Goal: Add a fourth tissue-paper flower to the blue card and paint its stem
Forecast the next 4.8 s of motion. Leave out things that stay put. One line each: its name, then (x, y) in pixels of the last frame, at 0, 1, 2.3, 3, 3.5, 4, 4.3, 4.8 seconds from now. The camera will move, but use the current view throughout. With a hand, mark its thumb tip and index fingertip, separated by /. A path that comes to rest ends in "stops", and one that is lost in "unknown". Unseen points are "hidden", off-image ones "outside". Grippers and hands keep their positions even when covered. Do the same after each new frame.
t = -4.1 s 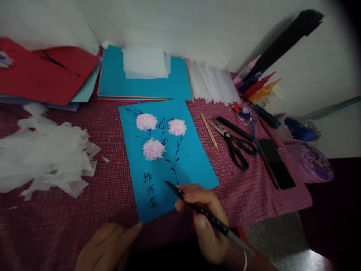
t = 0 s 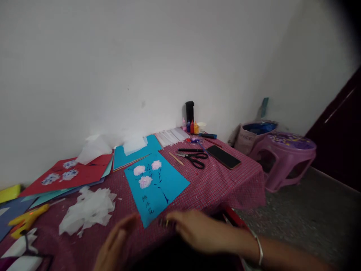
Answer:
black brush pen: (166, 223) (194, 167) stops
blue card with tissue flowers: (154, 183) (155, 176) (139, 161) stops
right hand: (178, 226)/(167, 225) (183, 177)/(177, 174) (161, 164)/(157, 163) (161, 167)/(157, 165) (159, 164)/(159, 164) (159, 165)/(158, 164) (159, 165)/(158, 164) (161, 168)/(158, 165)

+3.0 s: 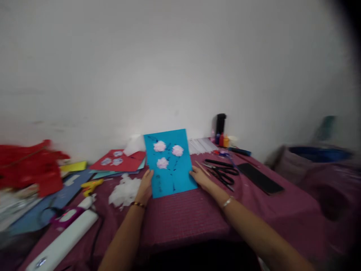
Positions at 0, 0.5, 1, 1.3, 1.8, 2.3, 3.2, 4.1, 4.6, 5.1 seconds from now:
blue card with tissue flowers: (170, 162) (169, 163) (170, 163) (171, 163) (171, 162) (171, 162) (171, 163) (168, 162) (162, 167) (171, 172)

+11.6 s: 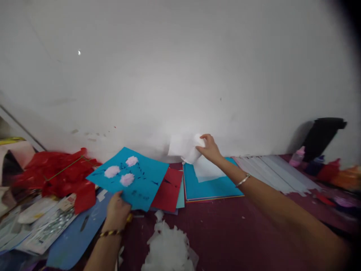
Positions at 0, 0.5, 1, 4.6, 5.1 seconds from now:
white tissue roll: (193, 148) (254, 210) hidden (177, 155) (176, 157)
right hand: (199, 147)/(202, 139) (261, 216)/(254, 200) unknown

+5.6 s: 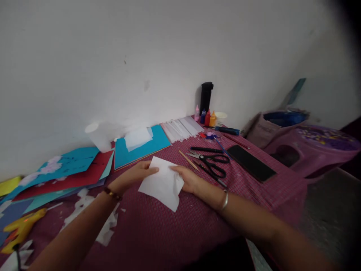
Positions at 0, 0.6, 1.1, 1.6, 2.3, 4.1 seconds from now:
white tissue sheet: (162, 182) (150, 191) (162, 178) (162, 175) (147, 182) (151, 182)
left hand: (159, 171)/(158, 168) (127, 176)/(125, 170) (135, 183)/(132, 176) (149, 184)/(152, 178) (137, 188)/(136, 176) (142, 186)/(137, 177)
right hand: (168, 170)/(164, 171) (164, 173)/(169, 172) (176, 165)/(177, 166) (171, 169)/(175, 164) (166, 161)/(160, 167) (160, 175)/(160, 173)

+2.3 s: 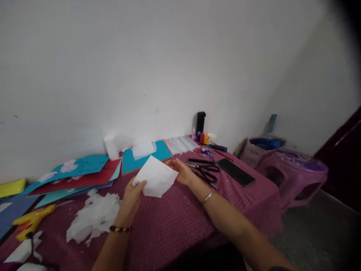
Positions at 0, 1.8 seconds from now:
right hand: (171, 161)/(166, 166) (163, 178)/(162, 177)

